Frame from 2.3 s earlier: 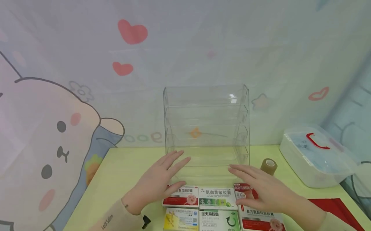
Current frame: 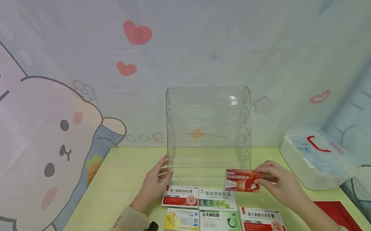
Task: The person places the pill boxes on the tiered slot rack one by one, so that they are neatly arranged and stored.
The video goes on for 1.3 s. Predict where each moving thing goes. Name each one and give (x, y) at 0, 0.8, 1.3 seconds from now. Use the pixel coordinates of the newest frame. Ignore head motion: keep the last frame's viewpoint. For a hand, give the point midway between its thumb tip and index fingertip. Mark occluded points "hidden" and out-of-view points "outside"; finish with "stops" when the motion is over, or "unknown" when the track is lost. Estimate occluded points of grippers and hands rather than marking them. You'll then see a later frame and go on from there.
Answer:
red medicine box: (243, 181) (206, 133) (198, 109)
right hand: (247, 174) (215, 130) (206, 108)

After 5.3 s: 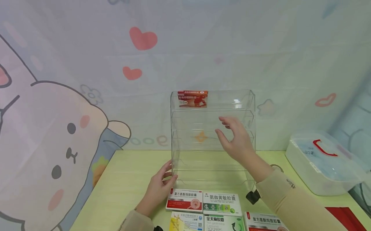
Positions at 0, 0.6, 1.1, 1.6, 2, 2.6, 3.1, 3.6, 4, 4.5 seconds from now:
white and red medicine box: (266, 223) (266, 223) (266, 223) (266, 223) (266, 223) (266, 223) (270, 224) (271, 224) (269, 225) (268, 214)
right hand: (215, 124) (229, 153) (238, 175) (246, 191) (258, 205) (266, 213) (265, 212) (269, 214) (274, 215) (273, 201)

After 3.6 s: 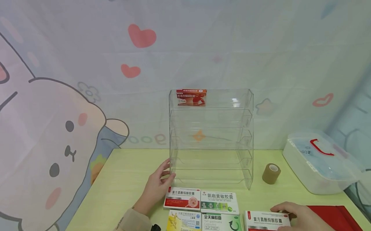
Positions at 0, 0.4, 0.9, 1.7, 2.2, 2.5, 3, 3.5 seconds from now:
white and red medicine box: (268, 222) (265, 223) (264, 212) (244, 166) (234, 140) (231, 124) (229, 103) (229, 85)
right hand: (266, 212) (270, 213) (270, 200) (252, 163) (243, 139) (240, 125) (238, 105) (236, 88)

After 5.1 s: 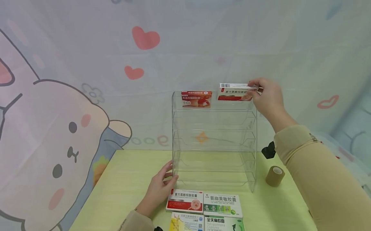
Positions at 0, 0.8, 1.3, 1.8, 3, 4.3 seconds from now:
right hand: (243, 90) (240, 94) (239, 94) (243, 94) (232, 153) (229, 186)

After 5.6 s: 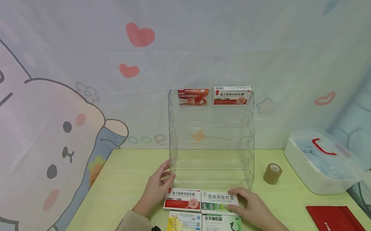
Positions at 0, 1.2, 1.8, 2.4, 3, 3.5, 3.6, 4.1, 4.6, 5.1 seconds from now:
white and green medicine box: (220, 202) (221, 200) (221, 192) (217, 174) (215, 147) (215, 132) (216, 130) (216, 121) (206, 114) (199, 113)
right hand: (223, 195) (228, 189) (229, 183) (226, 171) (225, 146) (225, 132) (226, 131) (225, 122) (216, 114) (208, 112)

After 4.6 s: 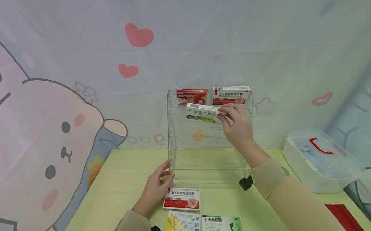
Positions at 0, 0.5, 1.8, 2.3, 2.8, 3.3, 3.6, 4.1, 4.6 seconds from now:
white and green medicine box: (205, 114) (197, 113) (195, 115) stops
right hand: (215, 113) (207, 112) (203, 114) (207, 120) (213, 138) (218, 160) (220, 172) (220, 185) (222, 195)

